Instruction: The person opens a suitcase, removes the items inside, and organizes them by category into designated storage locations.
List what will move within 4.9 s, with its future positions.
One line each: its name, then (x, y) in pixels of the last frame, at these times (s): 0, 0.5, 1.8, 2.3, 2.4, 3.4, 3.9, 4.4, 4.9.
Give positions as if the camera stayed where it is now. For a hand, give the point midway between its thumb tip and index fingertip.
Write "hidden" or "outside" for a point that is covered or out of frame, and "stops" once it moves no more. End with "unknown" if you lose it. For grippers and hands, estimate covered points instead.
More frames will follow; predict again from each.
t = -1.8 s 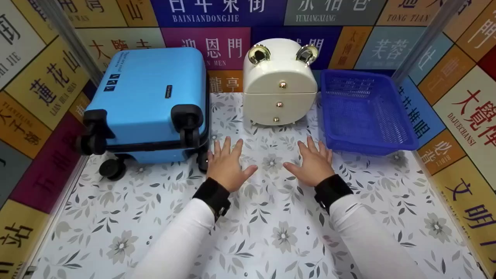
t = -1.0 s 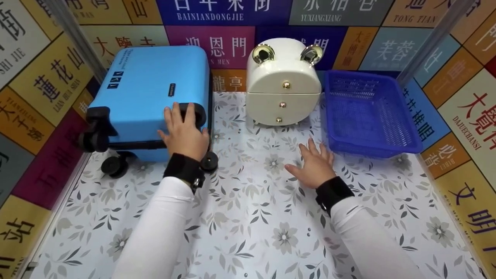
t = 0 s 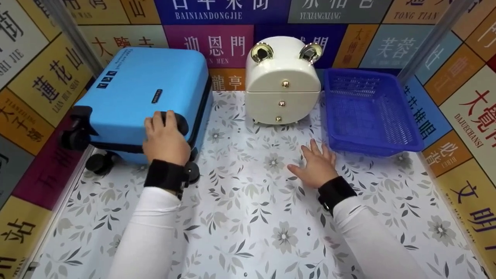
blue hard-shell wheeled suitcase: (145, 101) (145, 101) (149, 103) (150, 102) (150, 102) (151, 106) stops
left hand: (183, 120) (178, 114) (144, 123) (145, 116) (144, 114) (162, 102) (217, 94) (216, 100) (224, 91)

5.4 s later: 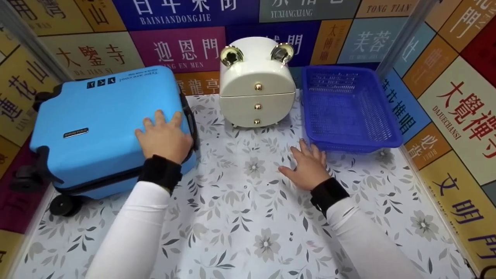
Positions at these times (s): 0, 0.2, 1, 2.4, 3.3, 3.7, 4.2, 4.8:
blue hard-shell wheeled suitcase: (111, 126) (110, 127) (120, 132) stops
left hand: (190, 117) (187, 104) (184, 137) (160, 151) (163, 136) (168, 137) stops

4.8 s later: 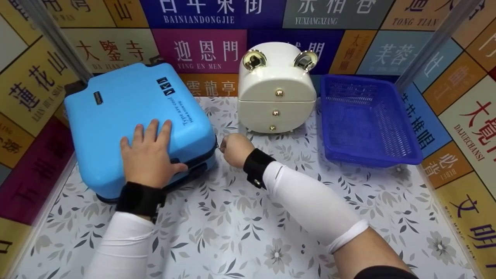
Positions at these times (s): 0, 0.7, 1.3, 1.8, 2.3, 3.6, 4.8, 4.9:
blue hard-shell wheeled suitcase: (140, 127) (147, 126) (146, 127) (147, 126) (149, 125) (153, 123) (158, 118) (157, 118)
left hand: (184, 140) (160, 147) (159, 147) (161, 148) (171, 145) (185, 149) (177, 134) (175, 133)
right hand: (229, 146) (239, 142) (233, 145) (231, 146) unknown

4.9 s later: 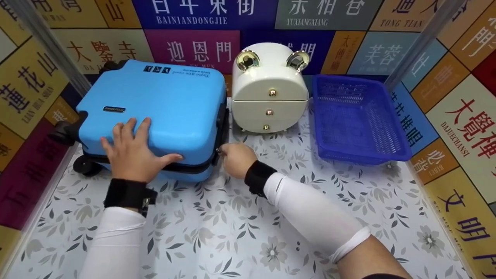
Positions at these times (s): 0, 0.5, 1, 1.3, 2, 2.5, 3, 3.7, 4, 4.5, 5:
blue hard-shell wheeled suitcase: (151, 119) (151, 117) (151, 117) (152, 118) (153, 119) (156, 118) (158, 120) (151, 125) (152, 124) (143, 129) (143, 129)
left hand: (170, 133) (126, 125) (124, 126) (120, 124) (130, 139) (133, 142) (148, 150) (163, 153) (174, 153) (194, 152) (189, 146)
right hand: (228, 152) (228, 150) (228, 157) (228, 159) (237, 149) (240, 146) (217, 151) (218, 141) (216, 144) (220, 131) (222, 141)

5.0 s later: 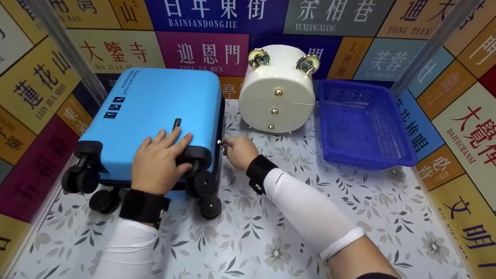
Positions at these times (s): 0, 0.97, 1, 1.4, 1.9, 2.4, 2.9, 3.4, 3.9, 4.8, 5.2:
blue hard-shell wheeled suitcase: (153, 128) (151, 122) (150, 122) (151, 121) (155, 117) (157, 116) (154, 115) (153, 117) stops
left hand: (197, 146) (167, 141) (167, 141) (169, 139) (160, 134) (143, 137) (147, 137) (174, 148) (157, 152) (165, 148) (174, 152)
right hand: (229, 142) (232, 147) (232, 147) (232, 152) (234, 153) (234, 150) (224, 153) (232, 138) (234, 133) (233, 133) (227, 143)

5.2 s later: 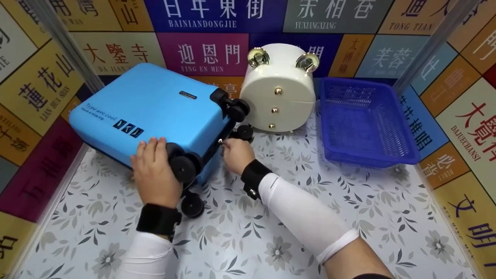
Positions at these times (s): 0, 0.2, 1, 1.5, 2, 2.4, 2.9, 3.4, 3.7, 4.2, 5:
blue hard-shell wheeled suitcase: (151, 121) (150, 121) (146, 124) (145, 124) (144, 124) (141, 125) (141, 125) (146, 123) stops
left hand: (174, 152) (175, 153) (178, 153) (181, 150) (170, 147) (183, 140) (161, 137) (168, 136) (171, 136) (197, 131) (223, 135)
right hand: (228, 142) (226, 145) (225, 137) (219, 165) (220, 164) (226, 164) (232, 158) (216, 166) (210, 167) (247, 144) (268, 135)

